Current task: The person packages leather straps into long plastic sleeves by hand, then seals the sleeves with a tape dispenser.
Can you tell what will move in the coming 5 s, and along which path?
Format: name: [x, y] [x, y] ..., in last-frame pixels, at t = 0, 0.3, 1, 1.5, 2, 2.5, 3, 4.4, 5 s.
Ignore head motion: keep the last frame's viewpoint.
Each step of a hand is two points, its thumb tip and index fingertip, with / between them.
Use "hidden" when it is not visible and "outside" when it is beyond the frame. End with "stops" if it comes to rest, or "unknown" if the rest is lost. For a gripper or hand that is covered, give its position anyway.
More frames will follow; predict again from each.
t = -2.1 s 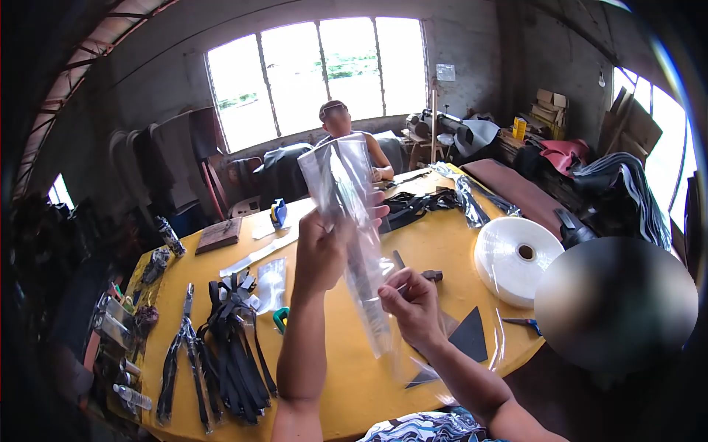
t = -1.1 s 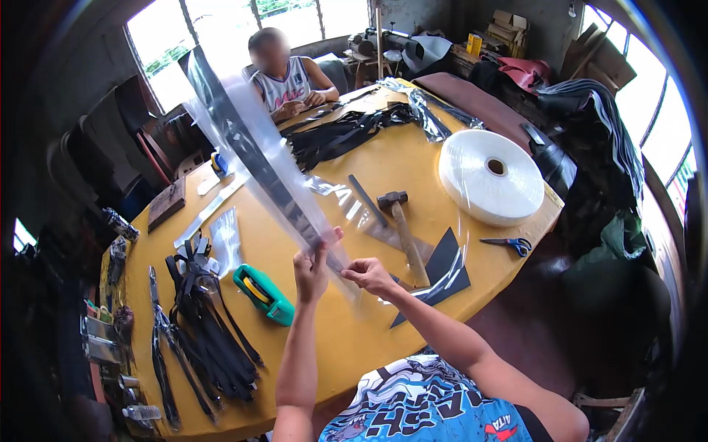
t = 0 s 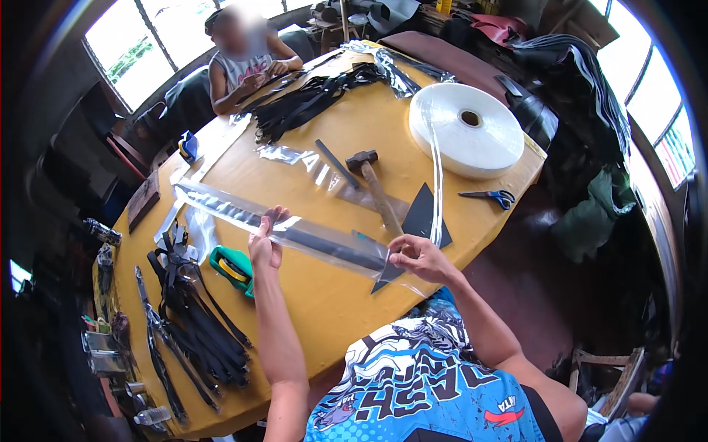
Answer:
black strap wrapped in clear plastic sleeve: [288, 230] [297, 233] [315, 239] [301, 245] [301, 227] [159, 164] [183, 136] [218, 153] [242, 148]
left hand: [263, 217]/[275, 210] [278, 220]/[289, 212] [290, 225]/[301, 217] [321, 263]/[299, 230] [299, 221]/[300, 199] [219, 200]/[227, 151] [127, 137]/[175, 85] [178, 88]/[198, 61] [281, 178]/[291, 169]
right hand: [390, 258]/[394, 253] [371, 255]/[381, 231] [399, 269]/[402, 269] [392, 280]/[395, 278] [387, 266]/[395, 257] [293, 256]/[307, 240] [205, 148]/[221, 169] [346, 266]/[337, 226] [318, 233]/[321, 239]

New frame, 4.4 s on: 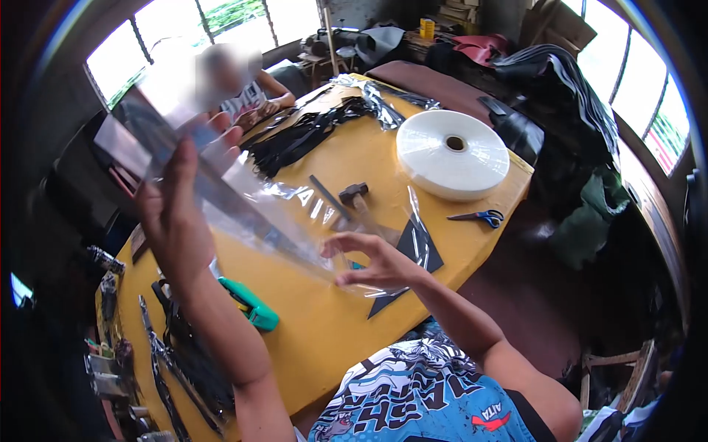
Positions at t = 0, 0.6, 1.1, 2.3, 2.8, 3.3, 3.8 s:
black strap wrapped in clear plastic sleeve: [221, 193] [240, 187] [235, 204] [304, 251] [326, 267] [329, 262] [232, 228]
left hand: [188, 142]/[202, 117] [275, 213]/[284, 205] [288, 239]/[296, 232] [275, 232]/[285, 228] [294, 257]/[283, 249] [349, 273]/[359, 260] [195, 214]/[202, 173]
right hand: [335, 288]/[326, 253] [312, 262]/[316, 267] [326, 273]/[332, 280] [381, 285]/[378, 276] [395, 295]/[394, 291] [385, 297]/[380, 291] [351, 289]/[353, 287]

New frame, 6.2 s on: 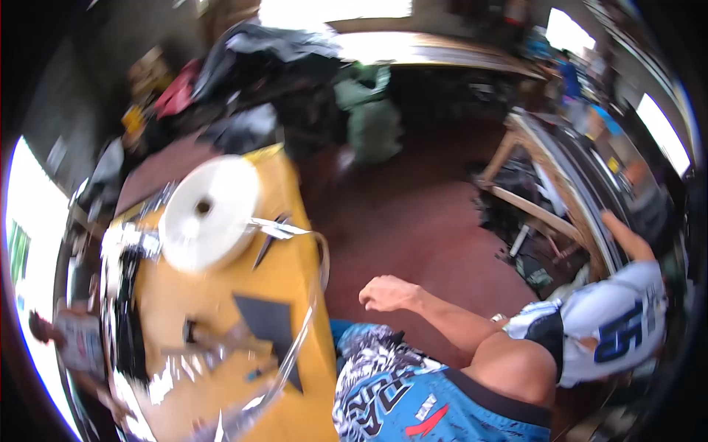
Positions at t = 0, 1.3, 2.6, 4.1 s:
black strap wrapped in clear plastic sleeve: hidden outside [235, 416] hidden

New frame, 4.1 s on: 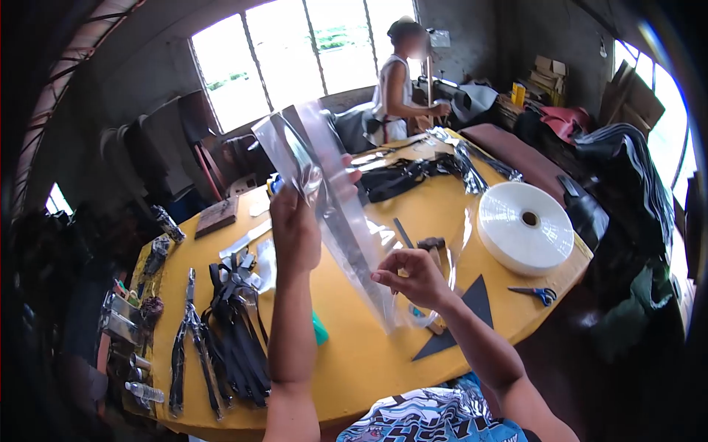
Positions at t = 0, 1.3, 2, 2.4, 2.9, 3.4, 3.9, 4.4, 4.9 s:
black strap wrapped in clear plastic sleeve: [332, 210] [328, 245] [343, 221] [334, 233] [328, 253] [366, 291] [376, 295] [342, 233] [342, 225]
left hand: [309, 172]/[330, 160] [313, 241]/[318, 233] [368, 247]/[380, 242] [358, 251]/[366, 244] [340, 264]/[345, 263] [347, 278]/[348, 275] [383, 306]/[368, 273] [346, 246]/[352, 235] [311, 182]/[326, 167]
right hand: [373, 276]/[379, 279] [550, 374]/[549, 345] [385, 286]/[387, 274] [390, 313]/[393, 317] [402, 321]/[409, 330] [428, 329]/[429, 331] [431, 329]/[425, 332] [434, 326]/[433, 324] [408, 328]/[410, 329]

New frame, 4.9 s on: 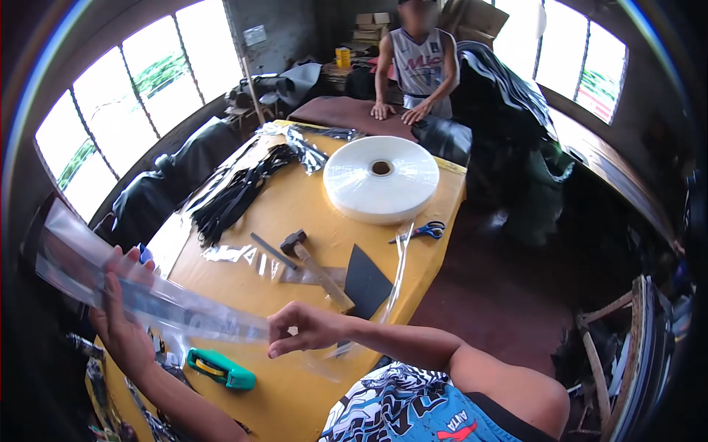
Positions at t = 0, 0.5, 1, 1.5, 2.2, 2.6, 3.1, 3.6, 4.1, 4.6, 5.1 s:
black strap wrapped in clear plastic sleeve: [149, 298] [175, 278] [196, 260] [191, 276] [160, 344] [157, 323] [139, 311] [179, 304] [158, 304] [175, 297] [243, 318]
left hand: [104, 277]/[117, 251] [169, 272]/[180, 255] [234, 298]/[236, 289] [231, 307]/[237, 301] [135, 340]/[136, 325] [173, 324]/[179, 314] [150, 308]/[159, 298] [168, 296]/[175, 285] [148, 291]/[152, 281] [165, 287]/[172, 277] [216, 300]/[223, 293]
right hand: [272, 355]/[279, 352] [246, 318]/[252, 324] [248, 310]/[255, 318] [270, 336]/[277, 336] [433, 190]/[440, 189] [469, 125]/[466, 109] [354, 342]/[351, 338] [296, 302]/[284, 305] [315, 323]/[315, 317] [274, 319]/[277, 298] [315, 342]/[314, 331]

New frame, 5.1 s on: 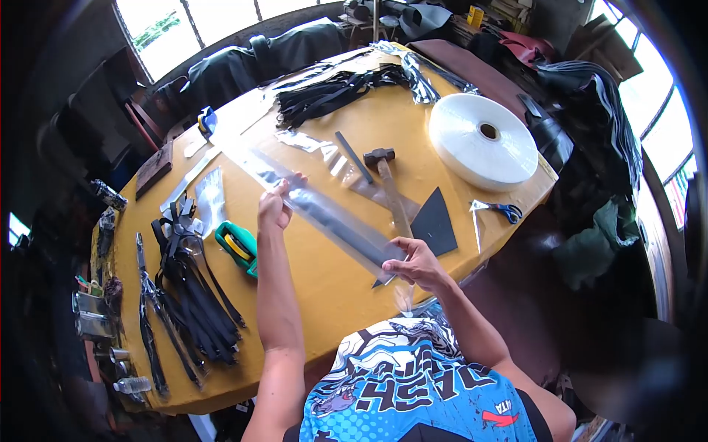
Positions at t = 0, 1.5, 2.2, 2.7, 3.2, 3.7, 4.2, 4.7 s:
black strap wrapped in clear plastic sleeve: [310, 208] [216, 138] [271, 108] [285, 114] [274, 107] [262, 111] [248, 107] [237, 123]
left hand: [284, 179]/[294, 175] [213, 96]/[235, 91] [254, 53]/[272, 60] [267, 54]/[268, 65] [256, 51]/[266, 55] [244, 59]/[265, 56] [238, 65]/[244, 72] [213, 67]/[233, 64]
right hand: [382, 264]/[382, 252] [363, 254]/[366, 248] [561, 208]/[549, 181] [538, 61]/[545, 61] [443, 227]/[417, 187] [255, 106]/[284, 49] [238, 36]/[262, 24] [299, 230]/[303, 231]

